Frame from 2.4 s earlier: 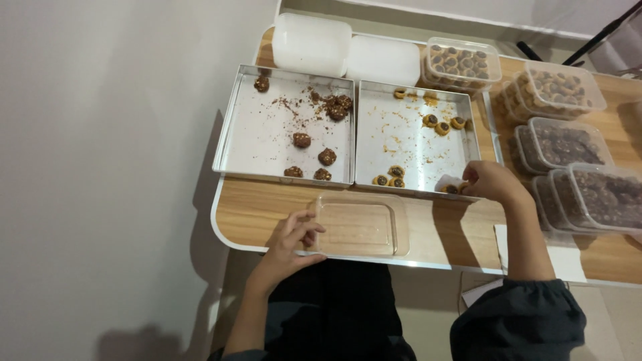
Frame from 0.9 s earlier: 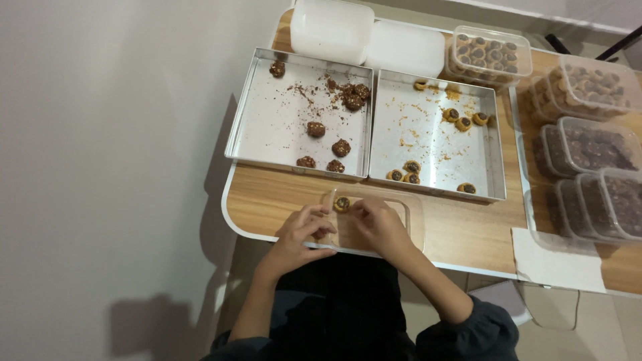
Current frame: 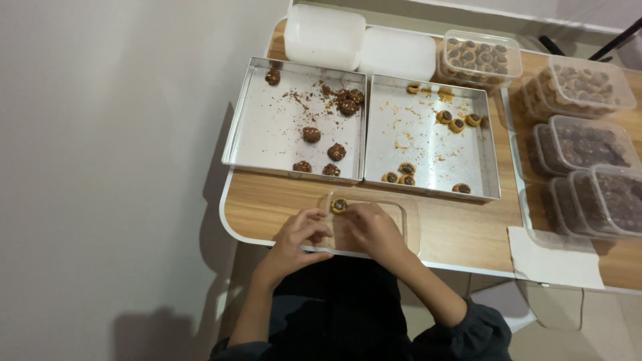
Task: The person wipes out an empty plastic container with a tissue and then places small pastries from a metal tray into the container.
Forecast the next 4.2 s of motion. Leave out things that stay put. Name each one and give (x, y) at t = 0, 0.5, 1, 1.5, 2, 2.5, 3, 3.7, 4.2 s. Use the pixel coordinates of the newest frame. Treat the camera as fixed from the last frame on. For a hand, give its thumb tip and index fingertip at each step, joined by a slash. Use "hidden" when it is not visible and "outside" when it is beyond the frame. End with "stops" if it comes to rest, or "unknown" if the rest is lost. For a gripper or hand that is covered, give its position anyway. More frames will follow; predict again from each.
round yellow pastry with chocolate center: (389, 178) (389, 178) (389, 178) (393, 175) (394, 177) (397, 163) (375, 198) (359, 210) (357, 208)
right hand: (345, 224)/(343, 212) (385, 219)/(378, 201) (425, 177)/(425, 162) (405, 178)/(389, 167) (399, 180)/(395, 171) (399, 174)/(401, 156) (375, 207)/(380, 194) (359, 215)/(364, 205) (355, 222)/(362, 202)

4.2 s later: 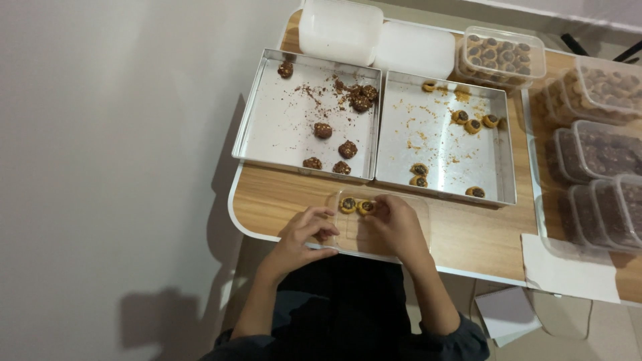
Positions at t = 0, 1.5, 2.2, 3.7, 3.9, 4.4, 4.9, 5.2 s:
right hand: (363, 221)/(372, 201) (469, 211)/(470, 237) (460, 214)/(467, 241) stops

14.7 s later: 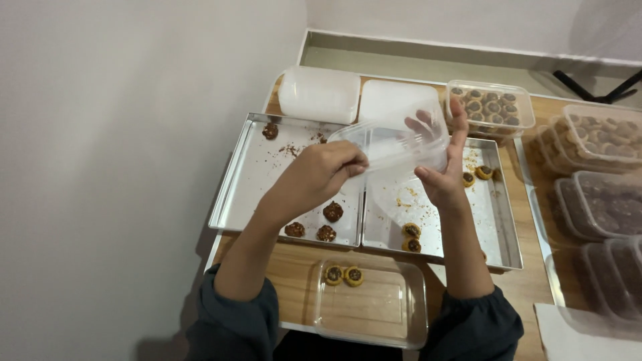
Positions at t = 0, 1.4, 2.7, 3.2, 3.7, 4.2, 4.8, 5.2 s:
empty clear plastic container: (389, 138) (389, 110) (340, 57) (314, 52) (304, 50) (320, 51) stops
empty clear plastic container: (395, 156) (401, 157) (404, 154) (437, 137) (472, 119) (462, 118) (466, 117) (471, 117)
left hand: (366, 168)/(363, 171) (332, 134)/(339, 136) (286, 114)/(293, 111) (266, 109)/(271, 106) (262, 109)/(265, 102) (271, 111)/(275, 104) stops
right hand: (414, 172)/(460, 100) (428, 196)/(464, 101) (440, 198)/(475, 98) (463, 178)/(508, 94) (495, 160)/(555, 101) (484, 162)/(541, 97) (487, 162)/(550, 100) (492, 160)/(554, 101)

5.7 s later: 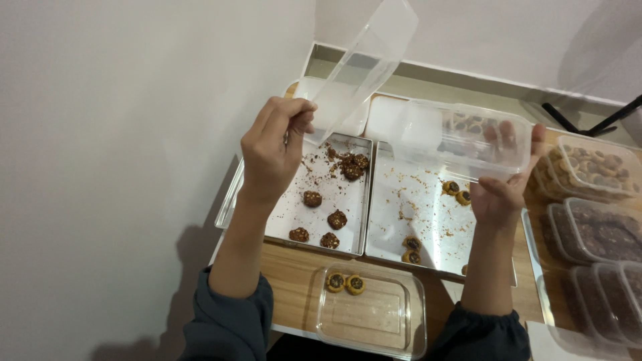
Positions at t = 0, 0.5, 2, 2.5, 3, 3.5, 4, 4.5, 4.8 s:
empty clear plastic container: (361, 72) (365, 74) (368, 81) (369, 85) (356, 79) (373, 81) (395, 115) (396, 138) (398, 135)
empty clear plastic container: (463, 142) (440, 143) (417, 149) (416, 150) (415, 150) (416, 160) (411, 157) (401, 154) (401, 152)
left hand: (308, 114)/(311, 110) (315, 116)/(319, 114) (350, 134)/(333, 118) (352, 134)/(326, 110) (345, 139)/(327, 98) (353, 146)/(357, 131) (372, 161)/(382, 156) (381, 172)/(393, 166) (384, 176)/(391, 170)
right hand: (482, 179)/(537, 123) (464, 181)/(517, 122) (437, 186)/(502, 120) (436, 186)/(499, 119) (437, 187)/(497, 120) (441, 204)/(496, 119) (434, 194)/(484, 119) (416, 191)/(467, 127) (417, 190)/(468, 127)

